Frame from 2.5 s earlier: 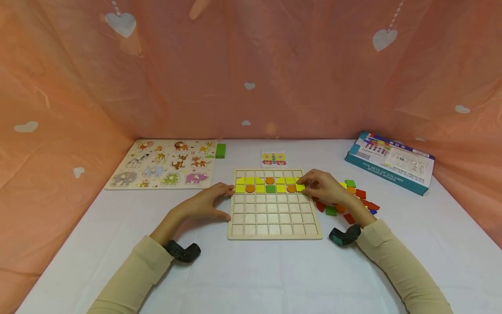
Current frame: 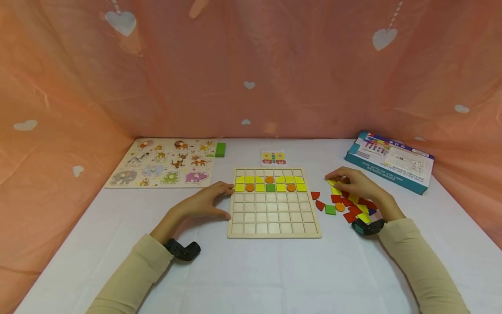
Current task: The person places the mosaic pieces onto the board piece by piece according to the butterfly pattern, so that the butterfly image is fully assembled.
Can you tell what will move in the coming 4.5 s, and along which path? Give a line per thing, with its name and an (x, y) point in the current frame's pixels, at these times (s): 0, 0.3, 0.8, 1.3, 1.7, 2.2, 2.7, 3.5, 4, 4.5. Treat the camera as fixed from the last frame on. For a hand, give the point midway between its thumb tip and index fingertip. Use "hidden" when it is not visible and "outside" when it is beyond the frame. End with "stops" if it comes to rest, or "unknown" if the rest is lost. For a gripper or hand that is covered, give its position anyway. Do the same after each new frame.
yellow quarter-circle tile: (332, 182) (330, 181) (329, 182) (329, 182) (328, 182) (328, 181) (321, 173) (251, 183) (243, 195) (242, 195)
right hand: (327, 182) (325, 181) (323, 182) (323, 183) (324, 182) (323, 182) (316, 175) (246, 185) (235, 197) (237, 197)

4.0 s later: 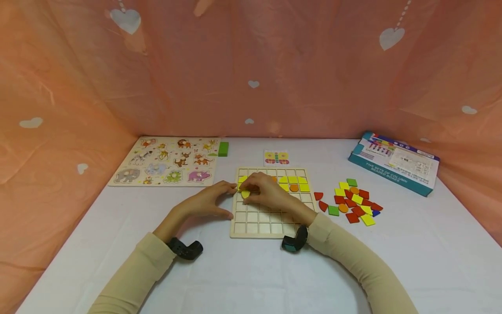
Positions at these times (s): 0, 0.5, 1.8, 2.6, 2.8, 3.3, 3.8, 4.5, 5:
yellow square tile: (344, 186) (344, 186) (344, 186) (344, 186) (344, 186) (344, 186) (343, 184) (343, 183) (327, 167)
right hand: (238, 196) (239, 196) (238, 196) (271, 172) (306, 170) (340, 186) (338, 184) (336, 184) (320, 169)

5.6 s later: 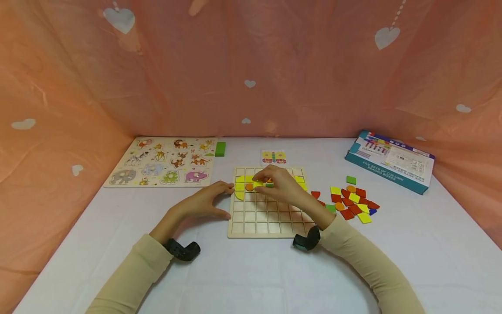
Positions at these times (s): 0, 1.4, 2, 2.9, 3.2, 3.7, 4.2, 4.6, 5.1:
yellow square tile: (258, 184) (249, 196) stops
yellow square tile: (336, 191) (336, 191) (336, 191) (335, 189) (332, 189) (325, 181) (280, 177) (261, 194) (261, 196)
right hand: (252, 185) (244, 194) (308, 168) (333, 189) (328, 189) (321, 183) (275, 178) (255, 195) (254, 197)

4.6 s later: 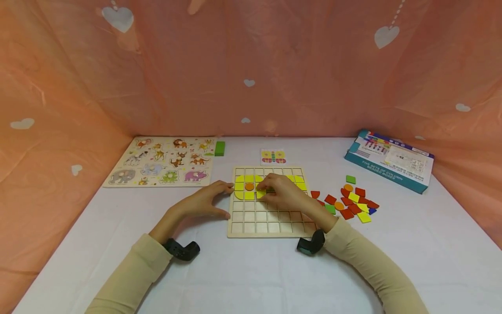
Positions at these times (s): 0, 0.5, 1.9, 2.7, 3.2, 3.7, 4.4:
green square tile: (351, 180) (351, 180) (351, 180) (330, 163) (276, 184) (272, 195) (271, 195)
right hand: (255, 194) (254, 196) (349, 177) (328, 165) (275, 185) (268, 195) (268, 197)

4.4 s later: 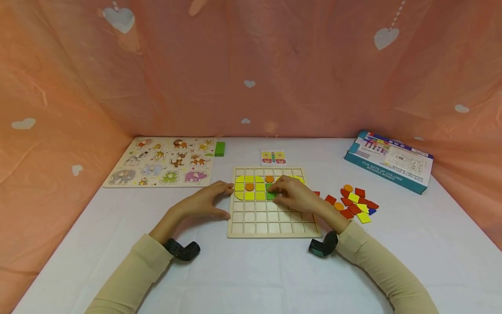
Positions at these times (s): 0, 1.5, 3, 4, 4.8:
yellow square tile: (354, 198) (354, 198) (353, 195) (298, 188) (282, 195)
right hand: (268, 197) (343, 185) (348, 195) (291, 190) (277, 196)

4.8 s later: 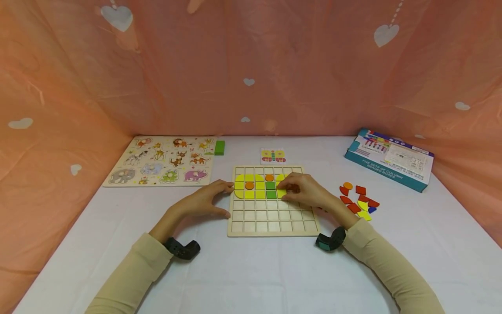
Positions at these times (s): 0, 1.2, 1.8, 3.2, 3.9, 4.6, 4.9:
yellow square tile: (365, 215) (365, 215) (365, 215) (338, 185) (292, 191) stops
right hand: (276, 194) (331, 184) (362, 214) (334, 187) (287, 192) stops

